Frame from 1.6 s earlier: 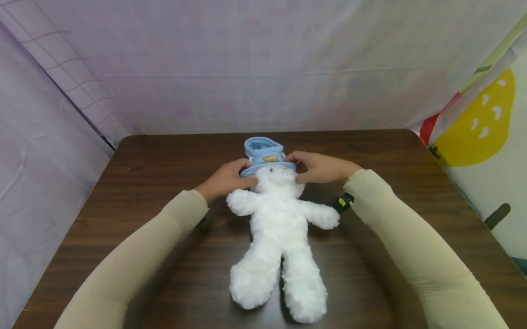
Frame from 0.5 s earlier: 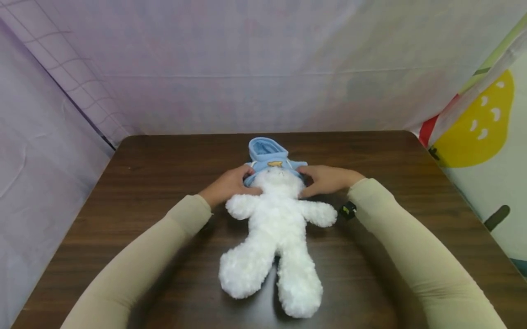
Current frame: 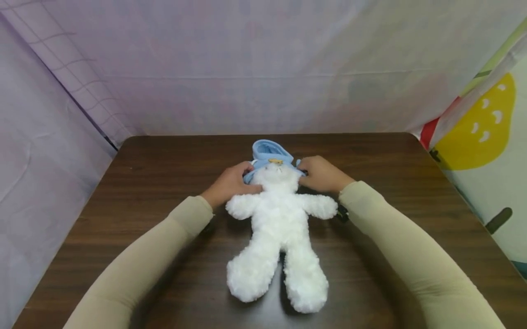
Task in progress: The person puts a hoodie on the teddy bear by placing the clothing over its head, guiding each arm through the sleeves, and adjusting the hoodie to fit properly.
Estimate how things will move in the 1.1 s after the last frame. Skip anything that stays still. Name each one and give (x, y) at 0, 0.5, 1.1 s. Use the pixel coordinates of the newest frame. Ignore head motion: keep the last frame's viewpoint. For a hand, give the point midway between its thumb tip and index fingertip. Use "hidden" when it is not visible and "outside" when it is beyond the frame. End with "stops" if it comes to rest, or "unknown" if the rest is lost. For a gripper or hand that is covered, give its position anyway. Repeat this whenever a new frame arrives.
white teddy bear: (279, 218) (284, 211) (283, 204)
light blue toy hoodie: (273, 158) (274, 155) (265, 151)
right hand: (310, 177) (309, 175) (286, 163)

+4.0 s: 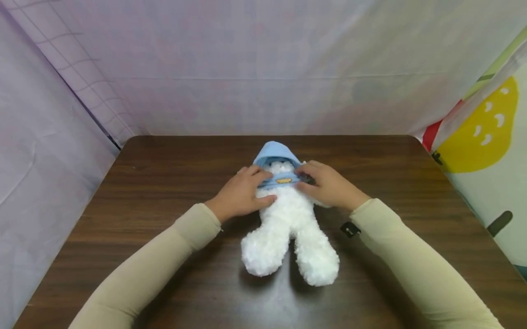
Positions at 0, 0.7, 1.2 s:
light blue toy hoodie: (279, 167) (280, 167) (277, 151)
right hand: (302, 178) (309, 181) (311, 166)

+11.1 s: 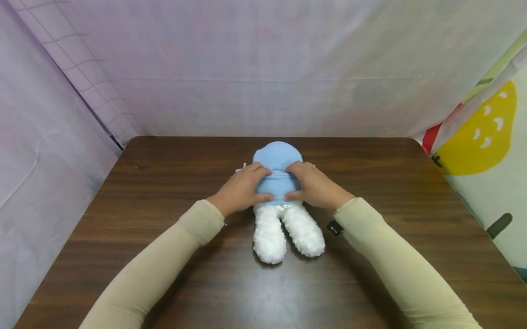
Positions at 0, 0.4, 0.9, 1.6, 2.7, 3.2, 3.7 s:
left hand: (280, 185) (279, 189) (278, 194) (283, 165) (281, 170) (276, 174) (275, 179)
right hand: (291, 185) (298, 193) (298, 195) (292, 163) (288, 168) (288, 173) (289, 175)

